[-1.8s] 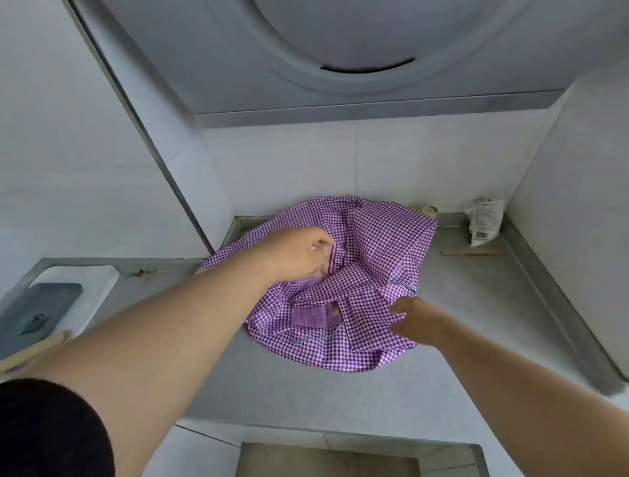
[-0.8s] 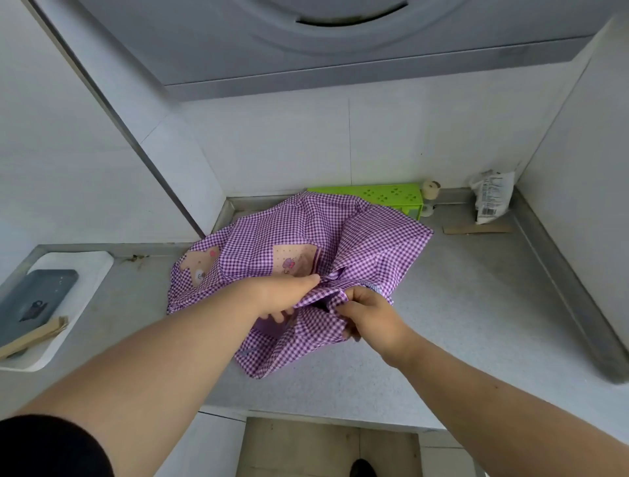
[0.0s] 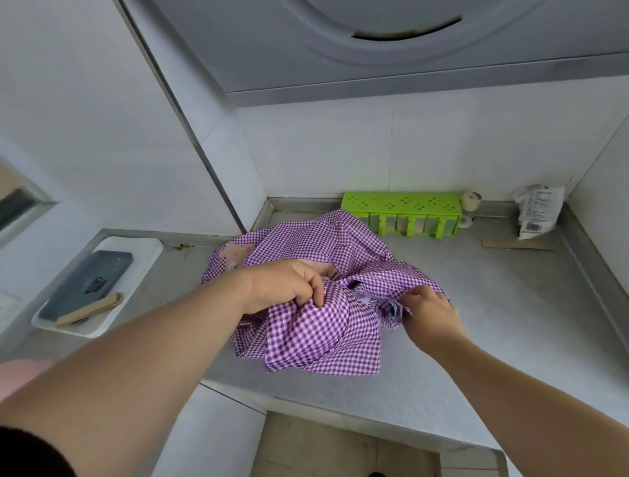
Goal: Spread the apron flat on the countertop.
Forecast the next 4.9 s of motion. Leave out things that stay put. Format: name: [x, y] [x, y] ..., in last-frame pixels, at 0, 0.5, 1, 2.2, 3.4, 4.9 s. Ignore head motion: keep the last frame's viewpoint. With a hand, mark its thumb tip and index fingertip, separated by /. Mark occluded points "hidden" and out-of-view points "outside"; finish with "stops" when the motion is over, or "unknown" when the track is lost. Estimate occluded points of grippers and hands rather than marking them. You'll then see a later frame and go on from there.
purple checkered apron: [319, 290] [308, 320] [292, 341] outside outside outside
left hand: [300, 302]/[319, 307] [295, 322]/[281, 334] [298, 370]/[314, 311] outside outside [4, 368]/[0, 362]
right hand: [402, 310]/[395, 295] [370, 224]/[371, 231] [311, 215]/[317, 217] outside outside/[154, 429] outside

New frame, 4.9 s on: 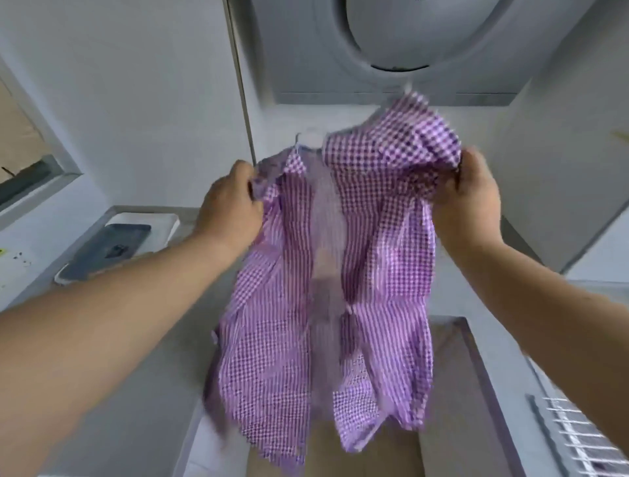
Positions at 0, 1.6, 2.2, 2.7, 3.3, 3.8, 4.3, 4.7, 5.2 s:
purple checkered apron: [339, 285] [359, 378] [355, 297] [361, 243] [357, 246] [359, 263] [356, 263] [357, 268] [352, 268]
left hand: [255, 189]/[253, 186] [284, 301]/[292, 307] [292, 199]/[282, 217] [318, 158]/[310, 172] [318, 176]/[313, 182] [329, 268]/[323, 258] [333, 270]/[320, 270] [325, 282]/[339, 262] [319, 282]/[322, 274]
right hand: [451, 170]/[442, 173] [417, 317]/[413, 321] [436, 215]/[435, 219] [418, 172]/[419, 179] [400, 182]/[400, 189] [382, 229]/[384, 210] [367, 262]/[355, 256] [374, 287]/[362, 282] [357, 279]/[334, 267]

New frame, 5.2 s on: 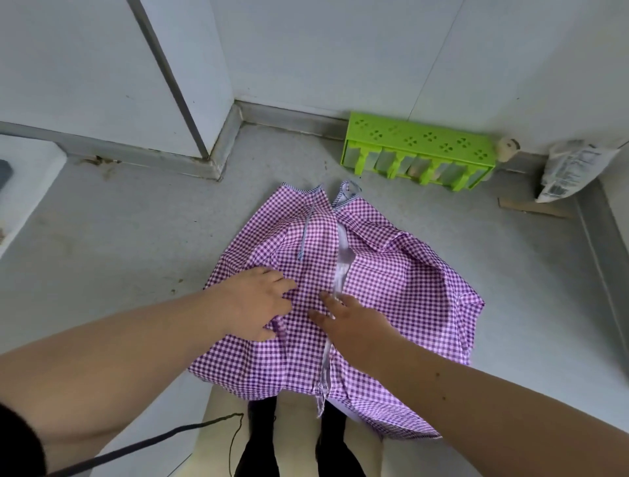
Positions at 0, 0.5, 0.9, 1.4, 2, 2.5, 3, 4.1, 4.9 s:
purple checkered apron: [339, 310] [322, 312] [321, 314] [296, 307] [303, 307] [295, 297] [303, 295] [320, 300] [322, 299]
left hand: [277, 334]/[288, 307] [207, 284]/[196, 270] [216, 307]/[213, 317] [163, 235]/[153, 229] [128, 308]/[114, 307] [84, 242]/[84, 217] [248, 351]/[265, 293] [334, 323]/[334, 283] [340, 310]/[340, 278]
right hand: [343, 333]/[309, 302] [333, 331]/[305, 302] [326, 333]/[306, 303] [323, 335]/[306, 301] [322, 337]/[308, 301] [318, 335]/[304, 301] [320, 356]/[315, 329] [473, 322]/[468, 324] [426, 292]/[432, 289]

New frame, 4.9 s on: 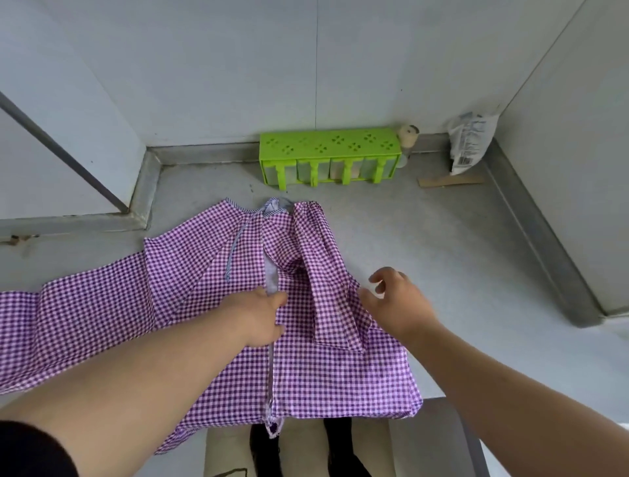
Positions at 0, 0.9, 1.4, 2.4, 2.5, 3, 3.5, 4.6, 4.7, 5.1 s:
purple checkered apron: [265, 320] [285, 307] [290, 304] [294, 303] [293, 303] [290, 303] [297, 300] [302, 292] stops
left hand: [287, 326]/[284, 294] [330, 304]/[325, 259] [340, 298]/[353, 244] [359, 305]/[368, 252] [359, 305]/[371, 253] [359, 304]/[375, 253] [373, 297]/[376, 253] [399, 301]/[416, 279] stops
right hand: [357, 287]/[367, 281] [507, 243]/[501, 226] [495, 293]/[510, 261] [475, 277]/[472, 274] [454, 289]/[463, 277] [483, 247]/[482, 251] [485, 246]/[492, 258] [501, 266]/[495, 250] [488, 253]/[474, 254] [477, 239]/[463, 245]

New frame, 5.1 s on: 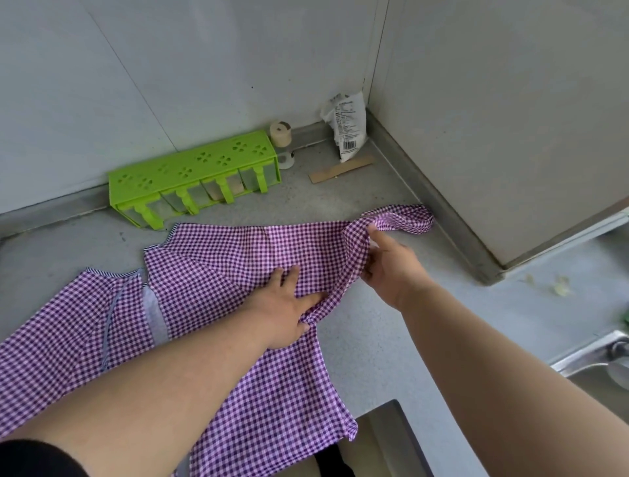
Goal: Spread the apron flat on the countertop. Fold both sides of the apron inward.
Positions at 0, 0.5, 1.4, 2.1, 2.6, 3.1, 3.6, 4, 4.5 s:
purple checkered apron: [192, 349] [197, 350] [190, 362] [180, 379] [168, 382] [153, 387] [144, 404] [141, 407] [158, 394]
left hand: [309, 321]/[323, 286] [309, 321]/[324, 286] [240, 339]/[239, 291] [149, 398]/[115, 336] [151, 404]/[117, 334] [53, 437]/[16, 392] [22, 462]/outside [67, 451]/[51, 378] [122, 454]/[113, 360]
right hand: [366, 231]/[359, 239] [404, 224]/[437, 195] [324, 298]/[322, 258] [207, 405]/[180, 405] [189, 434]/[183, 433] [170, 404]/[157, 373] [153, 403]/[156, 403] [155, 393]/[159, 376] [184, 466]/[160, 444]

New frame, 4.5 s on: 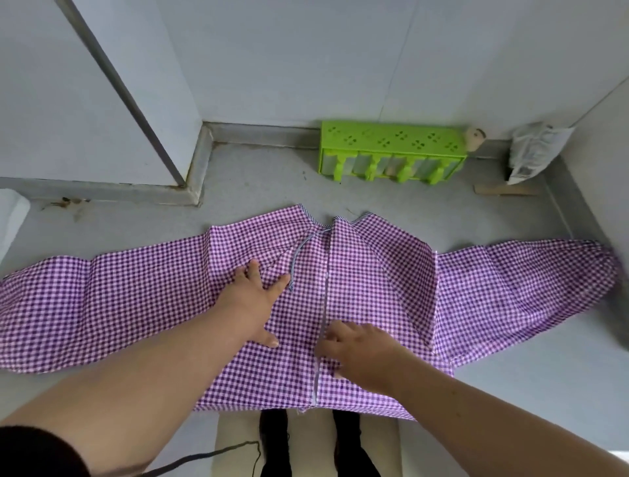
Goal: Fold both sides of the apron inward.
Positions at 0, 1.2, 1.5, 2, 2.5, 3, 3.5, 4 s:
purple checkered apron: [319, 310] [325, 313] [334, 310] [331, 311] [326, 318] [325, 321] [317, 291] [329, 274]
left hand: [279, 342]/[286, 269] [337, 315]/[329, 257] [341, 305]/[325, 248] [325, 249]/[313, 223] [272, 242]/[250, 239] [273, 220]/[264, 227] [235, 102]/[233, 126] outside
right hand: [333, 373]/[315, 348] [430, 313]/[444, 269] [455, 310]/[499, 283] [390, 270]/[388, 244] [392, 269]/[400, 247] [413, 270]/[418, 276] [476, 188]/[471, 195] [543, 4]/outside

